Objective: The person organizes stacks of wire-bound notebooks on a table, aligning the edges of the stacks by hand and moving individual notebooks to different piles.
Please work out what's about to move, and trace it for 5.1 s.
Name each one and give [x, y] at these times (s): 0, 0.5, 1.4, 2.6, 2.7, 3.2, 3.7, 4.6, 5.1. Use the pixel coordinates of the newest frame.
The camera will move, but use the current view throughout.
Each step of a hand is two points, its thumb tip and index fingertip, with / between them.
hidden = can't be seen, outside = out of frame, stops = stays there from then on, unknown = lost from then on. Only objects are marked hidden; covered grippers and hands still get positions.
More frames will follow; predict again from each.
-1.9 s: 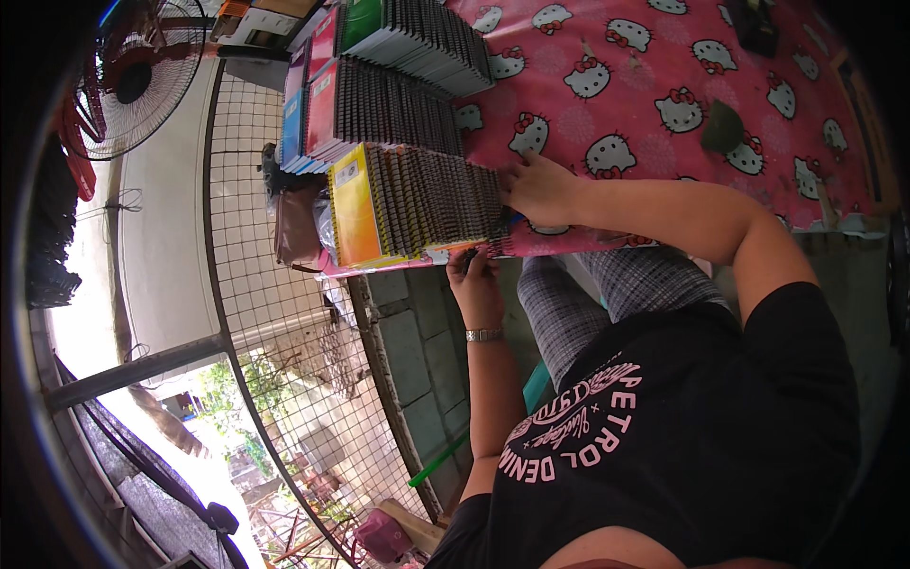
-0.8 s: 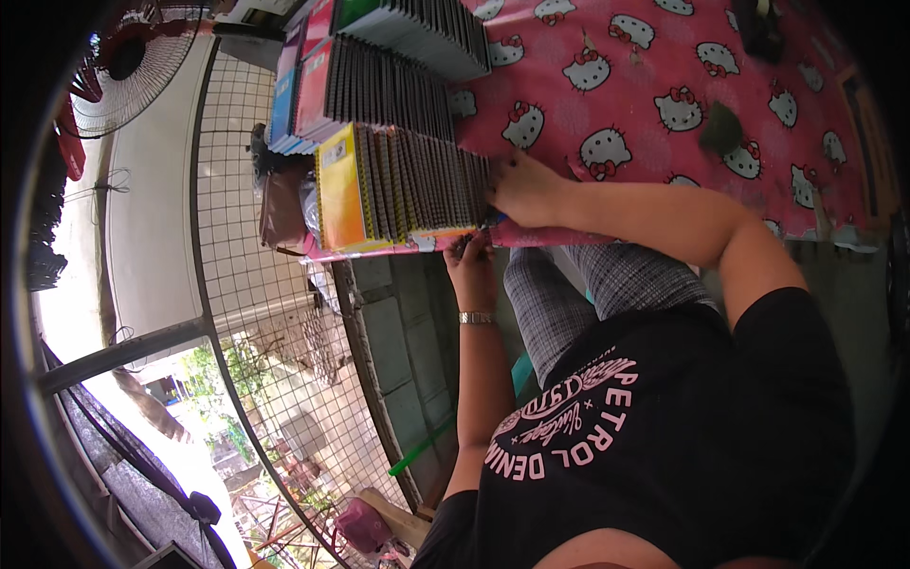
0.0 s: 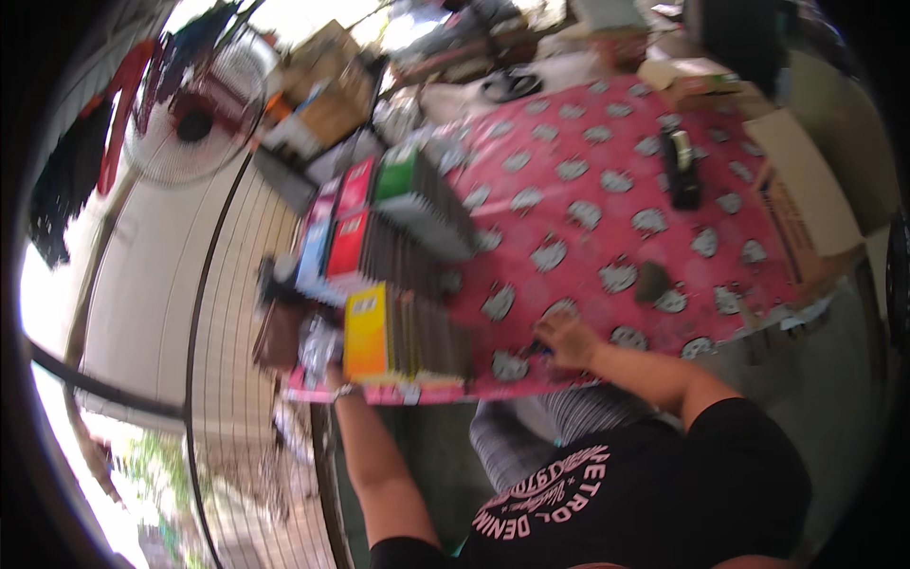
blue-handled pliers: [536, 349] [540, 344] [587, 316] [553, 315] [530, 350] [495, 365] stops
left hand: [331, 349]/[339, 338] [345, 334]/[346, 325] [398, 399]/[389, 377] [554, 405]/[561, 414] [515, 398]/[521, 405] [479, 381]/[473, 384] stops
right hand: [548, 360]/[539, 332] [543, 354]/[533, 324] [587, 331]/[591, 300] [552, 326]/[549, 306] [538, 351]/[526, 335] [504, 357]/[490, 348] [505, 354]/[501, 348] stops

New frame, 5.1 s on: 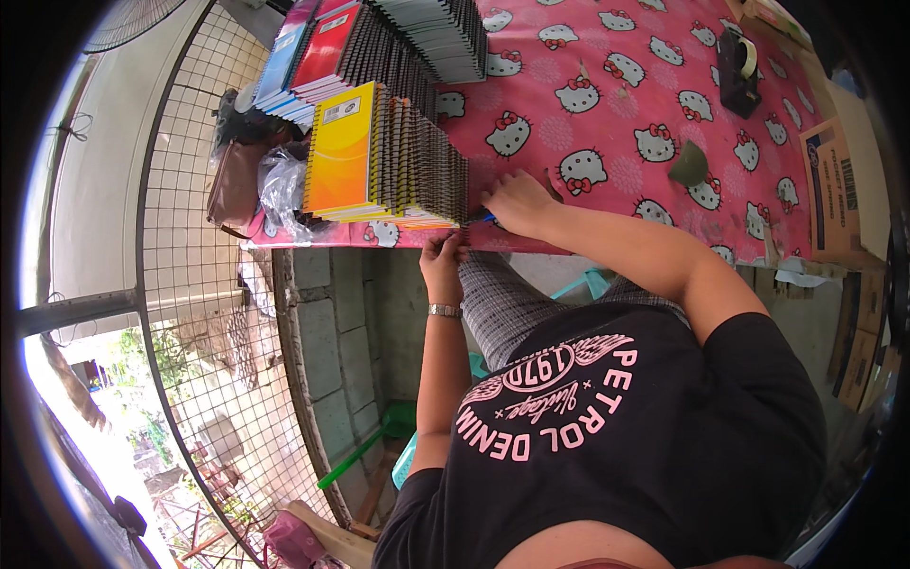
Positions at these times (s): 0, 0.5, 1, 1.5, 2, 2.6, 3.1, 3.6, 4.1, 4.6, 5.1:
blue-handled pliers: [483, 218] [482, 217] [518, 213] [509, 203] [433, 210] [427, 206] [444, 198] [454, 206] [451, 212] [449, 197] [455, 198]
left hand: [458, 233]/[452, 233] [467, 230]/[463, 232] [439, 241]/[441, 241] [258, 168]/[262, 152] [391, 161]/[368, 133] [391, 180]/[370, 125] [391, 180]/[373, 120] [404, 187]/[376, 109] [402, 191]/[379, 101] [404, 188]/[382, 104] [397, 191]/[379, 105]
right hand: [495, 205]/[495, 201] [496, 205]/[496, 199] [531, 217]/[519, 198] [511, 223]/[505, 184] [440, 224]/[419, 186] [439, 221]/[432, 208] [450, 227]/[432, 200] [449, 232]/[442, 218] [458, 223]/[445, 205] [456, 213]/[441, 201] [460, 216]/[447, 205]

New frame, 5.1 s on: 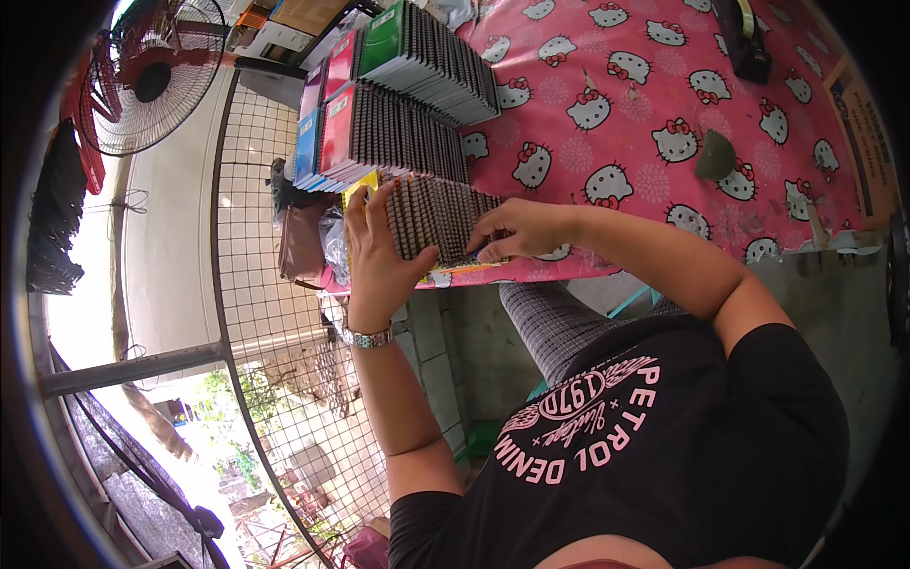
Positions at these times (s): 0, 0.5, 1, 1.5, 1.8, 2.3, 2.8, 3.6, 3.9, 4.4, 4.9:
blue-handled pliers: [481, 246] [490, 260] [492, 256] [493, 259] [490, 247] [501, 262] [499, 246] [508, 250] [506, 252] [491, 255] [551, 220]
left hand: [426, 251]/[389, 184] [427, 252]/[390, 184] [426, 252]/[387, 185] [426, 252]/[388, 187] [425, 251]/[387, 187] [425, 253]/[387, 188] [422, 252]/[385, 188] [421, 254]/[383, 189] [421, 253]/[384, 188] [421, 250]/[373, 192] [422, 232]/[373, 185]
right hand: [486, 263]/[477, 252] [487, 268]/[476, 256] [490, 264]/[476, 256] [490, 263]/[481, 255] [488, 263]/[481, 252] [495, 270]/[486, 262] [499, 265]/[488, 252] [503, 260]/[498, 244] [509, 265]/[498, 251] [497, 275]/[485, 255] [493, 256]/[494, 246]

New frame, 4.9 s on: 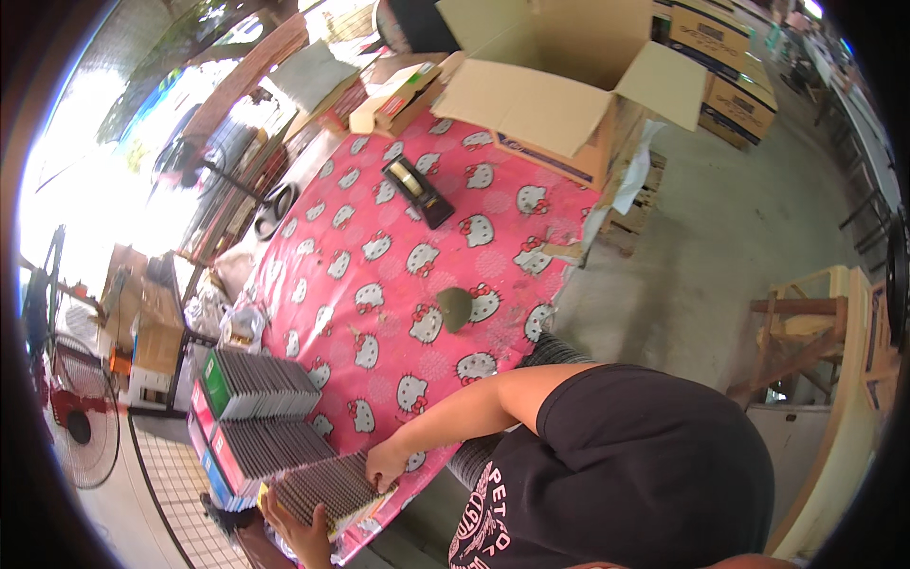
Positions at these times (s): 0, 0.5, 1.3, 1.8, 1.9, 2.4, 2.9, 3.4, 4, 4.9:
stack of yellow spiral notebooks: [318, 494] [318, 494] [322, 503] [321, 505] [321, 508] [323, 514] [326, 515] [325, 518] stops
blue-handled pliers: [397, 446] [412, 396] [416, 407] [412, 431] [408, 458] [395, 484] stops
left hand: [317, 511]/[269, 497] [299, 511]/[254, 517] [363, 489]/[350, 529] [387, 486]/[355, 538] [390, 485]/[355, 538] [392, 490]/[353, 540] [394, 493]/[353, 539] [392, 494]/[354, 538] [399, 496]/[356, 539] [399, 498]/[358, 543]
right hand: [383, 495]/[381, 488] [426, 419]/[401, 401] [427, 413]/[406, 392] [429, 438]/[404, 423] [425, 459]/[398, 448] [405, 482]/[381, 481] [402, 486]/[389, 485] [403, 487]/[380, 485] [408, 484]/[384, 482] [405, 485]/[395, 481]

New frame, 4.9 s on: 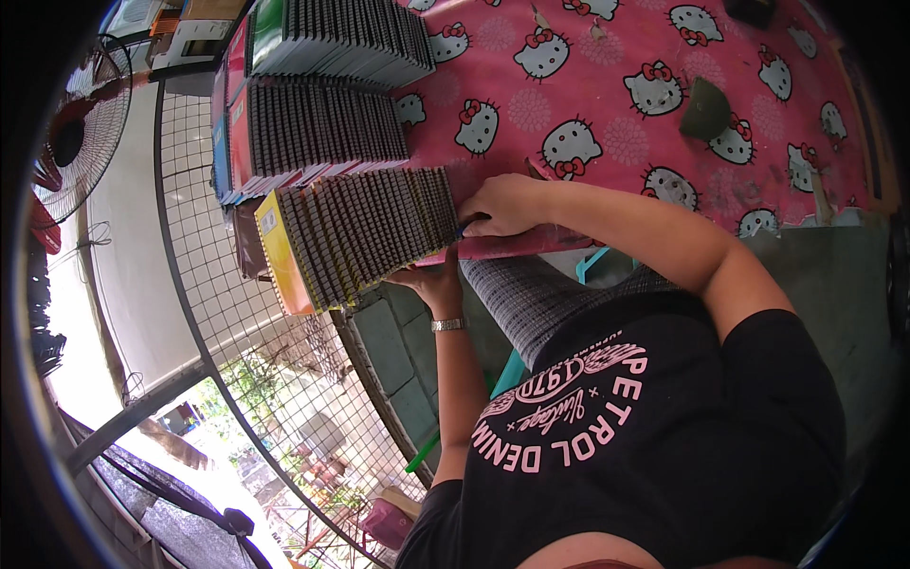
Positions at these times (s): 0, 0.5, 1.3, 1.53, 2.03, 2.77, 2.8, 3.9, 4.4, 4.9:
stack of yellow spiral notebooks: [354, 235] [352, 233] [355, 230] [354, 233] [354, 231] [355, 229] [355, 227] [357, 226] [358, 226] [362, 212]
blue-handled pliers: [468, 223] [473, 227] [474, 221] [472, 222] [473, 225] hidden hidden [477, 227] [478, 229] [487, 196]
left hand: [457, 241]/[371, 268] [455, 241]/[372, 269] [455, 242]/[374, 264] [456, 243]/[375, 265] [453, 242]/[374, 266] [449, 243]/[371, 265] [449, 243]/[371, 265] [454, 241]/[372, 264] [453, 240]/[370, 266] [441, 242]/[424, 235]
right hand: [482, 239]/[470, 222] [486, 242]/[463, 220] [494, 239]/[464, 217] [488, 239]/[466, 224] [484, 237]/[466, 222] [472, 229]/[468, 221] [471, 227]/[469, 220] [491, 238]/[482, 221] [491, 237]/[482, 215] [500, 207]/[494, 180]

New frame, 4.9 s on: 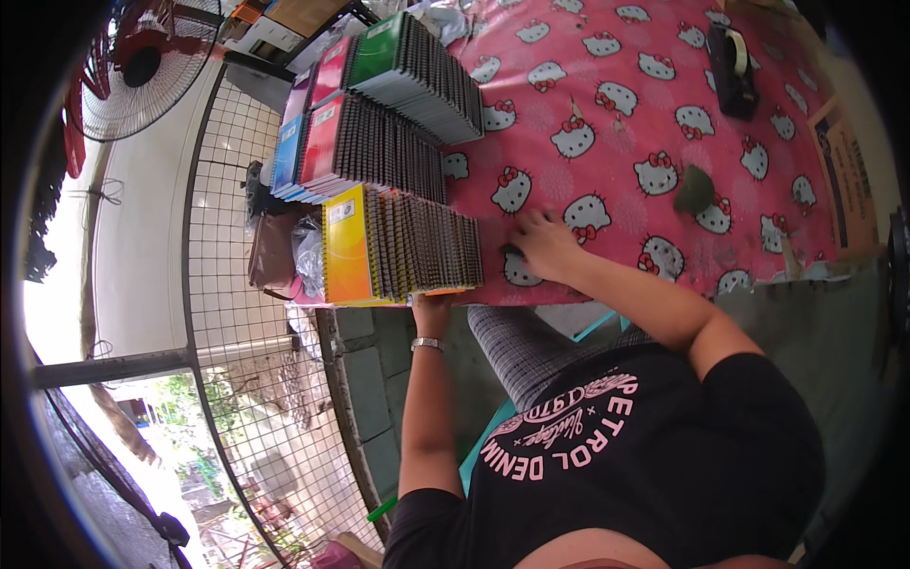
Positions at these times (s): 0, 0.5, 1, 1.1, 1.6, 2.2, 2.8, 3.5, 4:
stack of yellow spiral notebooks: [397, 246] [433, 214] [412, 139] [411, 133] [427, 139] stops
blue-handled pliers: [512, 250] [549, 212] stops
dark green stone: [694, 191] [694, 191] [694, 191] [694, 191] [694, 191] [694, 191] [694, 191] [694, 191] [660, 154]
left hand: [455, 293]/[440, 284] [477, 265]/[473, 246] [466, 224]/[433, 221] [480, 231]/[449, 223] [530, 262]/[483, 239] [520, 265]/[474, 242] [516, 268]/[473, 242] [507, 293]/[460, 266] [524, 299]/[476, 270]
right hand: [520, 263]/[517, 240] [507, 275]/[508, 232] [488, 209]/[485, 171] [489, 196]/[487, 158] [682, 193]/[690, 165] [715, 218]/[733, 191] [713, 220]/[730, 194] [709, 231]/[729, 201] [644, 195]/[640, 150]

